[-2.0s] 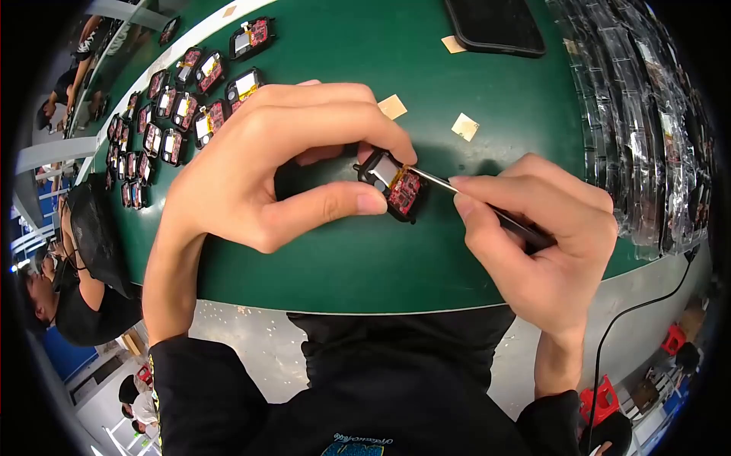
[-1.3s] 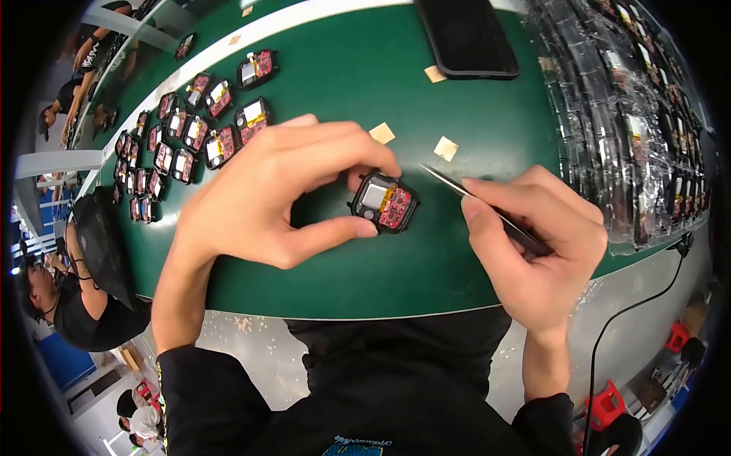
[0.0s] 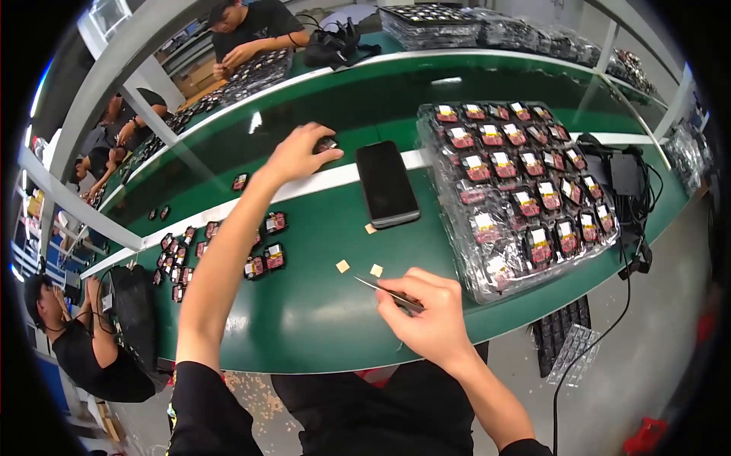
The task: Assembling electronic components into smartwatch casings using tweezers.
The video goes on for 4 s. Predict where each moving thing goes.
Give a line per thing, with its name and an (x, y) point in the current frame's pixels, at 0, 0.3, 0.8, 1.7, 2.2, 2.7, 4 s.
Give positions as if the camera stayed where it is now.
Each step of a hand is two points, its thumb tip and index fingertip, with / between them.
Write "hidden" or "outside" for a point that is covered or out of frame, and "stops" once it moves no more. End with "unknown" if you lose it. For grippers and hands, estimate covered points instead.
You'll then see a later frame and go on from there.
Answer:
metal tweezers: (391, 294) (395, 294) (406, 296) (404, 301) (404, 311) (403, 311) (398, 313)
black smartwatch casing with red board: (326, 146) (335, 161) (358, 282) (360, 287) (358, 305) (356, 302) (353, 308)
left hand: (338, 148)/(334, 130) (347, 171)/(350, 154) (357, 308)/(351, 267) (353, 310)/(363, 270) (349, 336)/(356, 285) (353, 334)/(355, 283) (345, 340)/(352, 292)
right hand: (383, 294)/(381, 282) (390, 294)/(388, 281) (402, 296)/(401, 282) (406, 307)/(406, 297) (403, 311)/(398, 303) (403, 312)/(396, 298) (399, 317)/(391, 303)

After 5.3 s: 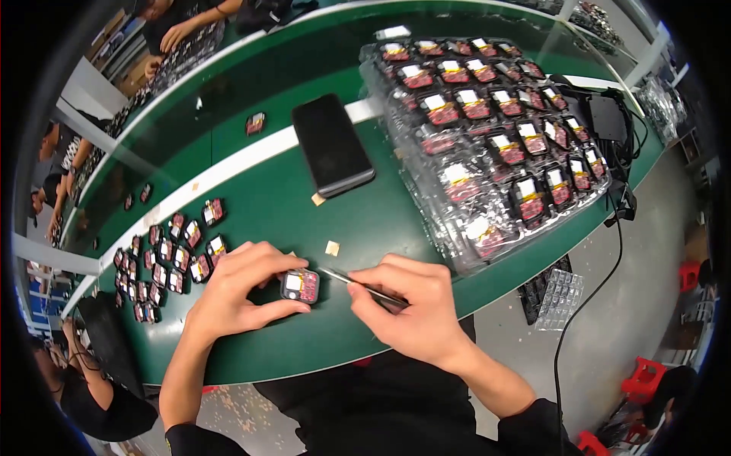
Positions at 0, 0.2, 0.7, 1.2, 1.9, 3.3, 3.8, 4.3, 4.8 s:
metal tweezers: (365, 288) (372, 286) (365, 286) (368, 284) (372, 280) (371, 265) (380, 265) (376, 290) (357, 292)
black smartwatch casing with red board: (299, 285) (338, 224) (468, 158) (468, 158) (468, 158) (468, 158) (468, 158) (468, 158) hidden
black smartwatch casing with red board: (256, 122) (256, 122) (260, 120) (263, 118) (237, 225) stops
black smartwatch casing with red board: (146, 193) (146, 193) (146, 193) (146, 193) (150, 171) (180, 206) stops
black smartwatch casing with red board: hidden hidden (95, 239) (95, 239) (95, 239) (115, 203) (273, 307) (296, 300) (300, 301)
left hand: (304, 307)/(300, 264) (346, 256)/(344, 195) (339, 87)/(352, 66) (280, 131)/(282, 113) (181, 165)/(163, 167) (128, 208)/(120, 195) (297, 314)/(308, 259) (302, 323)/(301, 281) (300, 325)/(300, 281)
right hand: (354, 287)/(352, 276) (357, 284)/(355, 273) (357, 286)/(354, 276) (359, 286)/(357, 275) (363, 281)/(362, 269) (369, 269)/(369, 261) (378, 269)/(376, 258) (369, 292)/(362, 280) (356, 293)/(348, 288)

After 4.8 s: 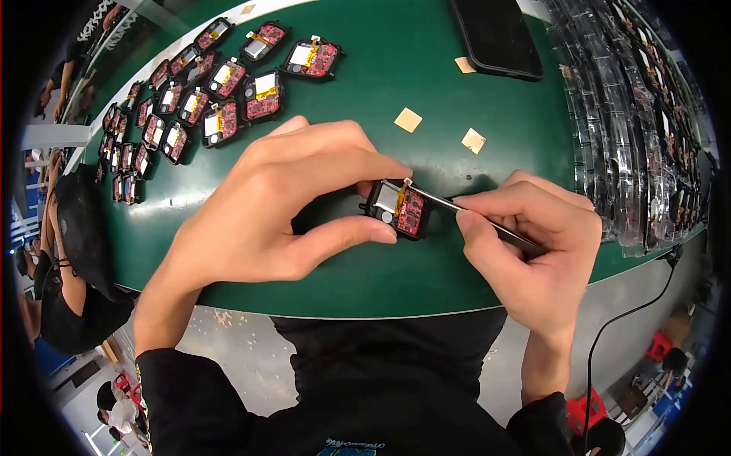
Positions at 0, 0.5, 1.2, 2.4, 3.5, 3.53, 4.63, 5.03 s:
metal tweezers: (477, 219) (475, 222) (462, 216) (470, 230) (463, 229) (471, 229) (467, 362) (503, 286)
black smartwatch casing with red board: (396, 209) (396, 208) (403, 202) (386, 219) (378, 215) (380, 214) (649, 177) hidden
left hand: (370, 243)/(394, 175) (370, 252)/(392, 173) (379, 247)/(382, 170) (369, 264)/(381, 186) (355, 251)/(380, 182) (353, 247)/(381, 180) (615, 147)/(665, 141) (481, 276)/(485, 290)
right hand: (472, 219)/(467, 208) (469, 222)/(462, 206) (464, 222)/(460, 198) (466, 232)/(457, 210) (467, 230)/(458, 214) (470, 228)/(462, 210) (478, 371)/(466, 359) (498, 279)/(491, 289)

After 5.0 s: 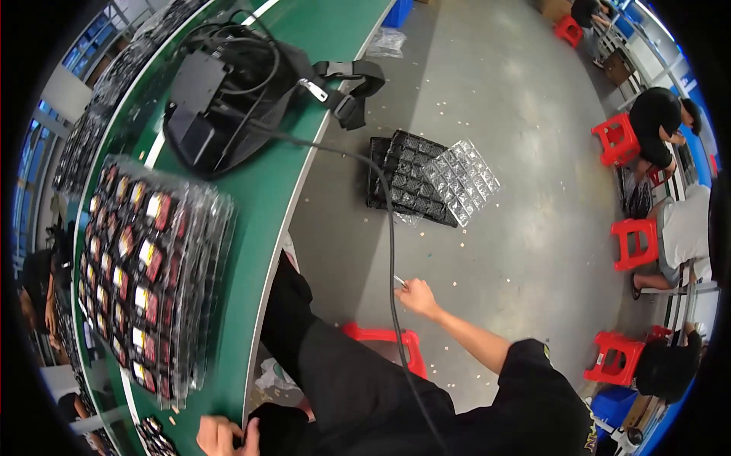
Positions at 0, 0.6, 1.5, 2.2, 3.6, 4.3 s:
black compartment tray: (423, 178) (423, 178) (423, 178) (415, 185) (381, 199) (372, 242)
left hand: (249, 420)/(237, 436) (239, 436)/(248, 444) (240, 436)/(245, 440) (227, 417)/(236, 419) (238, 422)/(237, 436) (228, 435)/(227, 449)
right hand: (389, 290)/(401, 295) (383, 221)/(387, 214) (414, 224)/(421, 233) (418, 214)/(418, 224) (409, 187)/(417, 178) (396, 222)/(406, 212)

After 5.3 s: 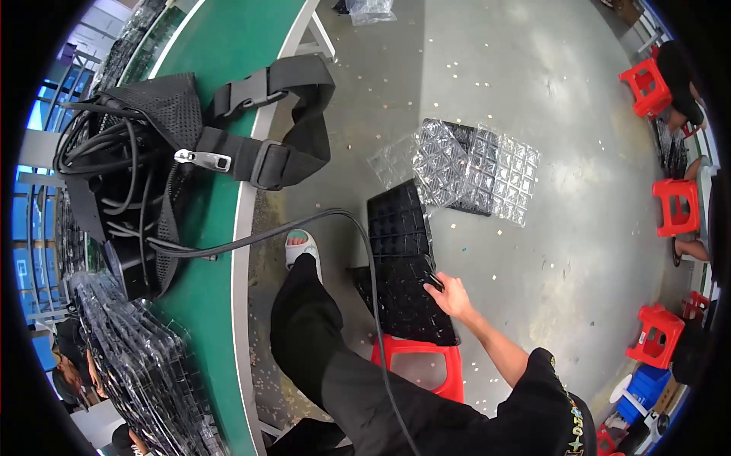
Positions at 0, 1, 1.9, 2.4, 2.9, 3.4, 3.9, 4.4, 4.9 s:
left hand: outside outside outside/(283, 450) outside outside/(289, 455) outside outside unknown
right hand: (427, 286)/(439, 284) (447, 198)/(441, 197) unknown

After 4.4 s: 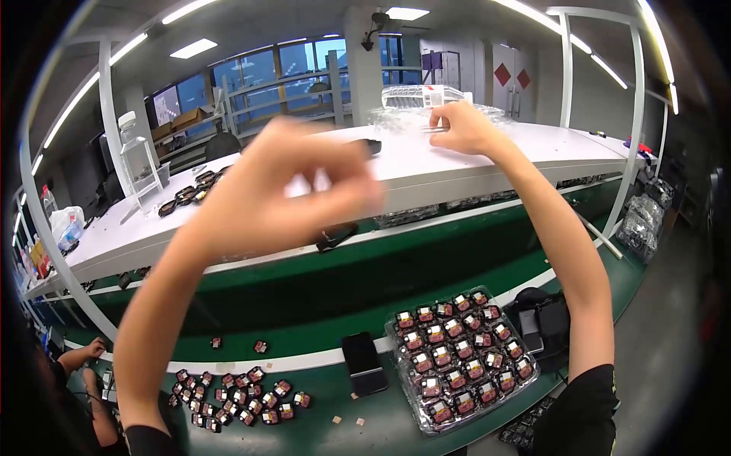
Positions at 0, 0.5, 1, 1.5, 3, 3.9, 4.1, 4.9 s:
metal tweezers: (436, 130) (427, 128) (425, 126) hidden hidden (532, 289) (528, 317) (551, 339)
clear plastic compartment tray: (434, 119) (434, 120) (438, 122) (470, 76) (616, 176) (456, 364) (439, 356) (462, 357)
water bottle with red and white label: (425, 97) (422, 96) (416, 93) (373, 48) (432, 124) hidden hidden hidden
left hand: (374, 205)/(365, 202) (401, 101)/(412, 73) (414, 113)/(405, 89) (394, 61)/(367, 46) (475, 207)/(453, 144) (396, 384)/(385, 360) (405, 387)/(396, 364) (308, 343)/(305, 325)
right hand: (434, 140)/(436, 127) (429, 135)/(425, 129) (423, 134)/(427, 131) (505, 62)/(507, 66) unknown

